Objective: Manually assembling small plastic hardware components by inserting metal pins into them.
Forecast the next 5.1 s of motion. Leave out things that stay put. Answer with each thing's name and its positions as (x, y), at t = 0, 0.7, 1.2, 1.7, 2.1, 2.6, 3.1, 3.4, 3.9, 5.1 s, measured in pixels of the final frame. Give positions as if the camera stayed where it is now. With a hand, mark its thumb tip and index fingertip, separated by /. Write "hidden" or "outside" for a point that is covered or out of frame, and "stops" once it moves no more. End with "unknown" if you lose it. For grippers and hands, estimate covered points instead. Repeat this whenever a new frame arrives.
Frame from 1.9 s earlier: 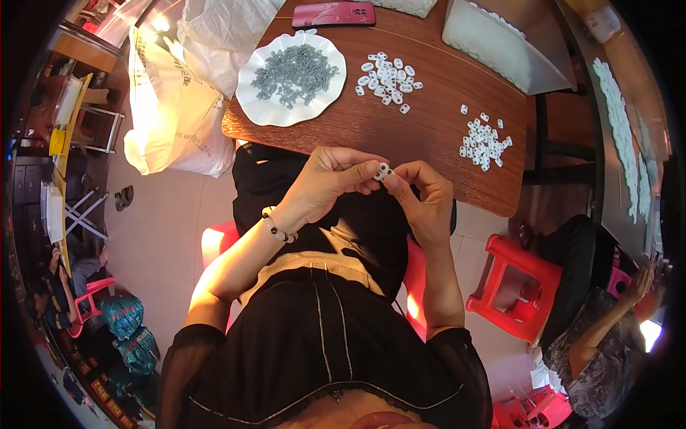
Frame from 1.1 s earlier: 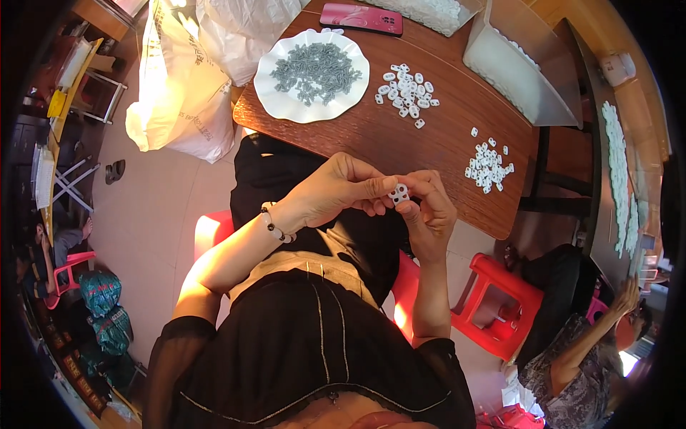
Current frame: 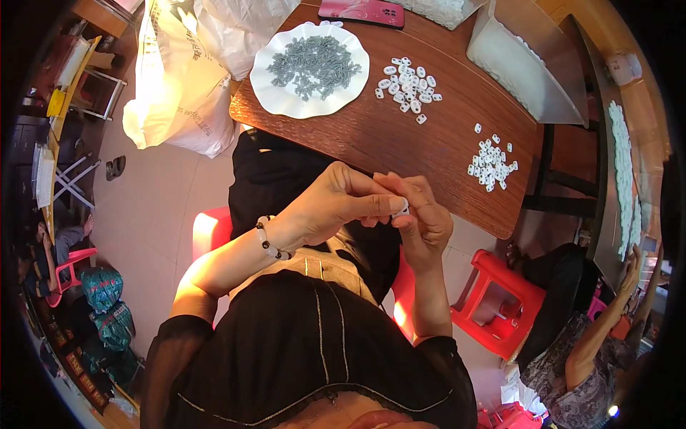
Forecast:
white oval plastic housing: (401, 208) (413, 194) (413, 179) (425, 172) (410, 169) (376, 173) (371, 176) (366, 172) hidden (416, 110)
left hand: (398, 204)/(399, 210) (405, 192)/(408, 202) (403, 169)/(411, 184) (417, 165)/(423, 178) (403, 162)/(408, 177) (366, 164)/(371, 180) (361, 166)/(367, 182) (355, 164)/(364, 180) (363, 160)/(372, 171) (344, 176)/(352, 186)
right hand: (396, 220)/(390, 181) (408, 202)/(398, 180) (415, 194)/(406, 154) (428, 185)/(424, 148) (440, 181)/(444, 147) unknown

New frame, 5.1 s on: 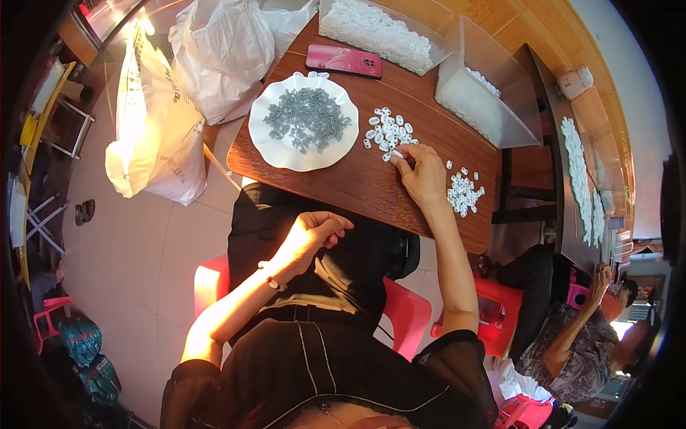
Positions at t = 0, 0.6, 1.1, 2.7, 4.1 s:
small white plastic insert: hidden (403, 168) (403, 168) (357, 221) (376, 209)
left hand: (341, 221)/(349, 228) (347, 221)/(353, 230) (349, 222)/(356, 229) (358, 218)/(359, 222) (312, 112)/(313, 117)
right hand: (395, 161)/(402, 150) (406, 168)/(410, 159) (405, 170)/(411, 166) (364, 221)/(363, 219) (377, 209)/(375, 212)

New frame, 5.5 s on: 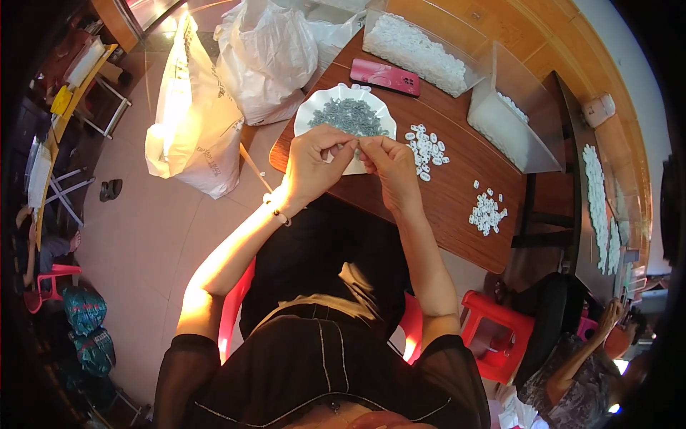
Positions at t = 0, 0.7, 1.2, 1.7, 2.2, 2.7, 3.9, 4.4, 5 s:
left hand: (354, 146)/(357, 139) (349, 142)/(349, 136) (345, 130)/(348, 135) (349, 130)/(351, 130) (347, 133)/(345, 131) (343, 137)/(345, 132) (327, 138)/(332, 150) (332, 171)/(334, 185) (338, 213)/(334, 224)
right hand: (366, 139)/(358, 149) (360, 135)/(355, 148) (354, 133)/(359, 133) (360, 133)/(356, 130) (359, 135)/(355, 133) (356, 132)/(352, 134) (369, 132)/(364, 132) (347, 166)/(349, 162) (343, 223)/(347, 219)

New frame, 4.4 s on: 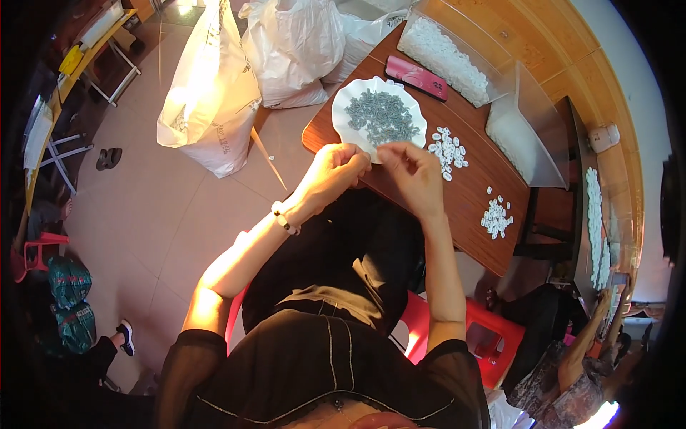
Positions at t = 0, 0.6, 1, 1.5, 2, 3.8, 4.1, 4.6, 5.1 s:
small white plastic insert: hidden (419, 189) (419, 189) (416, 184) (420, 191) (402, 220) stops
small metal spring pin: hidden (365, 205) (377, 217) (377, 219) (379, 215) (393, 222) stops
left hand: (368, 157)/(367, 171) (369, 199)/(362, 210) (375, 213)/(373, 218) (377, 218)/(374, 223) (379, 214)/(377, 217) (389, 221)/(386, 223) stops
right hand: (383, 154)/(383, 151) (373, 210)/(376, 206) (386, 221)/(389, 216) (419, 188)/(424, 182) (421, 193)/(425, 193) (401, 224)/(400, 227) stops

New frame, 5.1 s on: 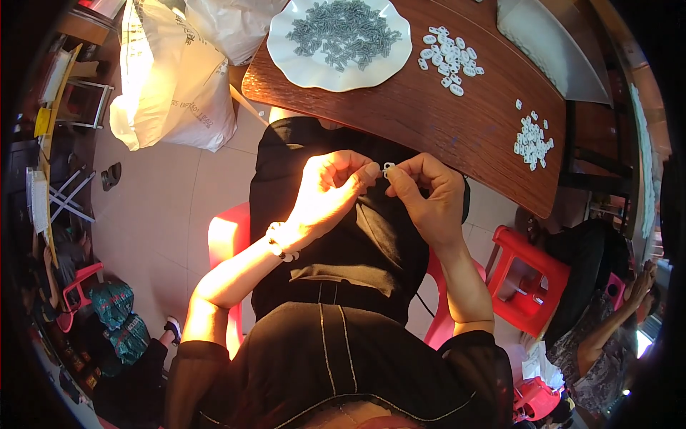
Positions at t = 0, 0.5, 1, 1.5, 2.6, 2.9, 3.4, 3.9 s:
left hand: (376, 168)/(376, 172) (374, 170)/(374, 170) (374, 173)/(374, 175) (376, 170)/(375, 172) (376, 169)/(375, 171) (368, 157)/(374, 170) (374, 164)/(376, 168) (374, 168)/(375, 171)

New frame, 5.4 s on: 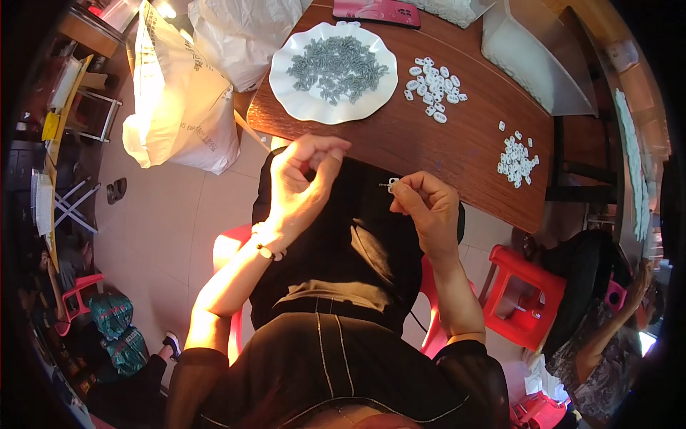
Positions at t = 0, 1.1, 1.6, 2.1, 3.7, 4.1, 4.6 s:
white oval plastic housing: (439, 117) (439, 117) (443, 108) (433, 125) (404, 164) stops
small white plastic insert: (393, 183) (406, 177) (411, 175) (426, 171) stops
small metal spring pin: (384, 184) (396, 177) (401, 175) (415, 170) stops
left hand: (338, 155)/(344, 148) (433, 120)/(441, 105) (442, 111)/(438, 106) (428, 116)/(429, 126) (397, 160)/(403, 160) stops
right hand: (399, 187)/(395, 193) (411, 179)/(407, 187) (417, 180)/(412, 186) (429, 174)/(424, 181) (425, 175)/(424, 182) stops

